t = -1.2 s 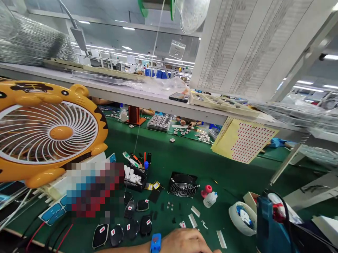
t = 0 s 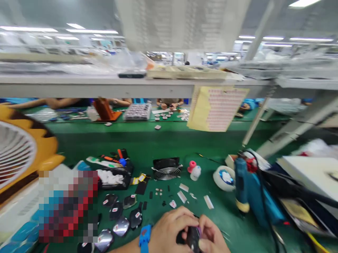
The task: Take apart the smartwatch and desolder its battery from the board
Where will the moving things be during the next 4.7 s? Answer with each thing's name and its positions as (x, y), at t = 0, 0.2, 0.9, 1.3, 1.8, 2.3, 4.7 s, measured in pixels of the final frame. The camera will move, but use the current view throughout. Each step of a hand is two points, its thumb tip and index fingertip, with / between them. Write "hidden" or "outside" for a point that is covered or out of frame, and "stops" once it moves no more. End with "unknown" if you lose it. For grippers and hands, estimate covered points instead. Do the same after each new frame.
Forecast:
opened smartwatch with yellow-edged battery: (193, 238) (197, 233) (197, 236) (198, 238) (198, 239) (198, 238) (200, 232)
left hand: (194, 251)/(199, 229) (193, 241)/(201, 222) (196, 246)/(203, 226) (196, 248)/(202, 227) (196, 248)/(202, 229) (196, 243)/(202, 228) unknown
right hand: (200, 249)/(200, 238) (205, 239)/(203, 229) (205, 243)/(205, 232) (204, 244)/(205, 235) (206, 246)/(206, 237) (206, 244)/(207, 237) (210, 246)/(205, 231)

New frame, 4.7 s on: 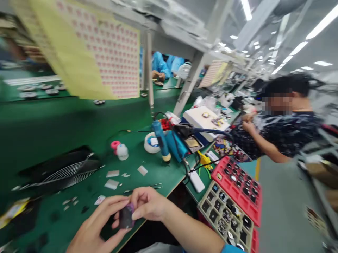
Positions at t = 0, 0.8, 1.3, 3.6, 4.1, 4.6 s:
opened smartwatch with yellow-edged battery: (126, 217) (131, 218) (132, 216) (101, 252) (103, 247) (104, 252)
right hand: (135, 223)/(135, 209) (127, 222)/(135, 212) (127, 224)/(135, 213) outside outside unknown

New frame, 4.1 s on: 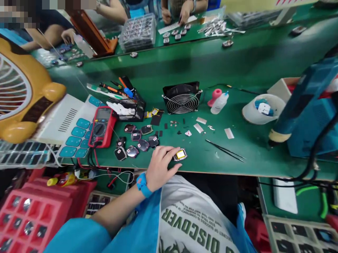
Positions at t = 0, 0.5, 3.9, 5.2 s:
opened smartwatch with yellow-edged battery: (180, 155) (180, 158) (175, 161) (175, 161)
left hand: (179, 161)/(180, 148) (168, 160)/(181, 155) unknown

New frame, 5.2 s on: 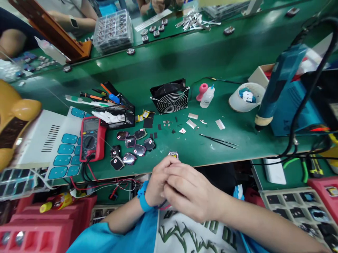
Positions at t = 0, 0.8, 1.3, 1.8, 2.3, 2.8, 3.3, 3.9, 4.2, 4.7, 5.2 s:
black test probe: hidden (156, 160) (158, 158) (160, 158) (160, 158) (160, 159) (159, 159) (165, 161) stops
red test probe: hidden (187, 156) (184, 154) (184, 154) (181, 155) (181, 155) (179, 156) (178, 165) stops
left hand: (182, 173)/(187, 175) (166, 158)/(164, 158) (168, 156)/(167, 158) (168, 156)/(167, 158) (168, 156)/(168, 158) (168, 158)/(169, 158) (169, 158)/(169, 158) (172, 162)/(171, 161) stops
right hand: (170, 196)/(164, 196) (183, 158)/(180, 156) (181, 156)/(178, 155) (181, 157)/(177, 155) (178, 158)/(175, 159) (177, 158)/(175, 159) (177, 159)/(175, 160) (175, 169)/(175, 166) stops

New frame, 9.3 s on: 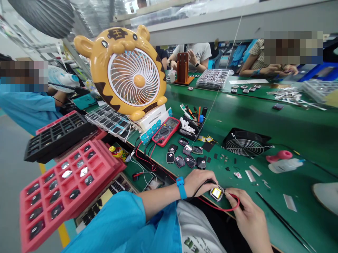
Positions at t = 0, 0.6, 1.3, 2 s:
black test probe: (210, 181) (209, 181) (212, 180) (216, 178)
red test probe: (232, 195) (231, 195) (234, 192) (235, 189)
left hand: (219, 187)/(217, 187) (219, 188)/(217, 187) (221, 186)/(219, 186) (221, 183)/(222, 183)
right hand: (228, 194)/(224, 195) (228, 197)/(224, 193) (231, 192)/(226, 193) (231, 189)/(228, 187)

